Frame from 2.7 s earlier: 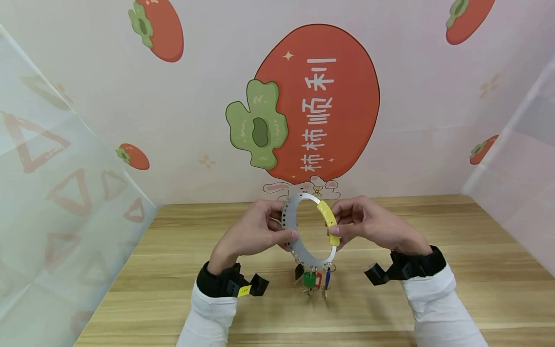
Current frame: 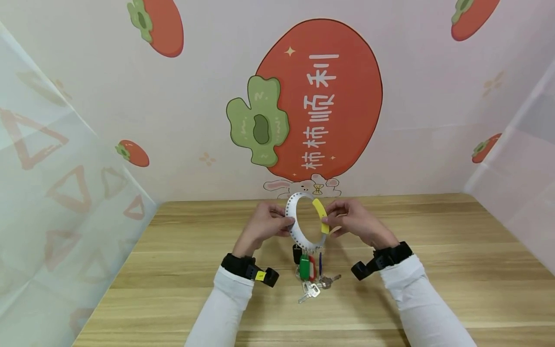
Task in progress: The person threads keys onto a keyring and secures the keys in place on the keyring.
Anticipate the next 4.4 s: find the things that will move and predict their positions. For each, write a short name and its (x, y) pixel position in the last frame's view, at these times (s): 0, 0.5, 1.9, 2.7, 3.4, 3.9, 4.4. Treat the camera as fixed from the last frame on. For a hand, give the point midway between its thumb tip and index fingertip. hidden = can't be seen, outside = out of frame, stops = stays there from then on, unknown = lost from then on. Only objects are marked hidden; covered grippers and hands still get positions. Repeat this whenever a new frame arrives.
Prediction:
left hand: (288, 220) (287, 220) (295, 232) (294, 234) (292, 229) (295, 233) (296, 234)

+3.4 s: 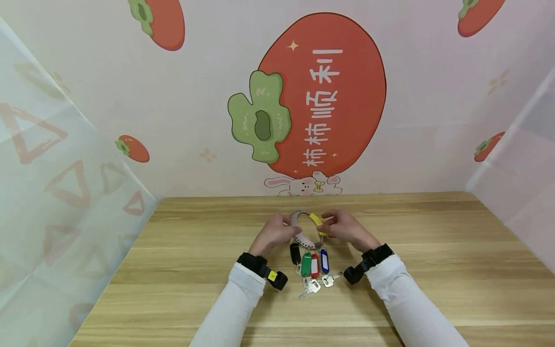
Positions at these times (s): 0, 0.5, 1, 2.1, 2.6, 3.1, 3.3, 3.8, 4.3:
large metal keyring with yellow grip and tagged keys: (309, 246) (309, 245) (309, 246) (309, 246) (309, 246) (309, 241) (308, 239) (308, 236) (307, 235)
left hand: (293, 227) (296, 231) (297, 232) (293, 249) (295, 250) (296, 237) (297, 235) (297, 230) (297, 228)
right hand: (317, 224) (317, 225) (317, 223) (317, 252) (316, 253) (314, 241) (314, 240) stops

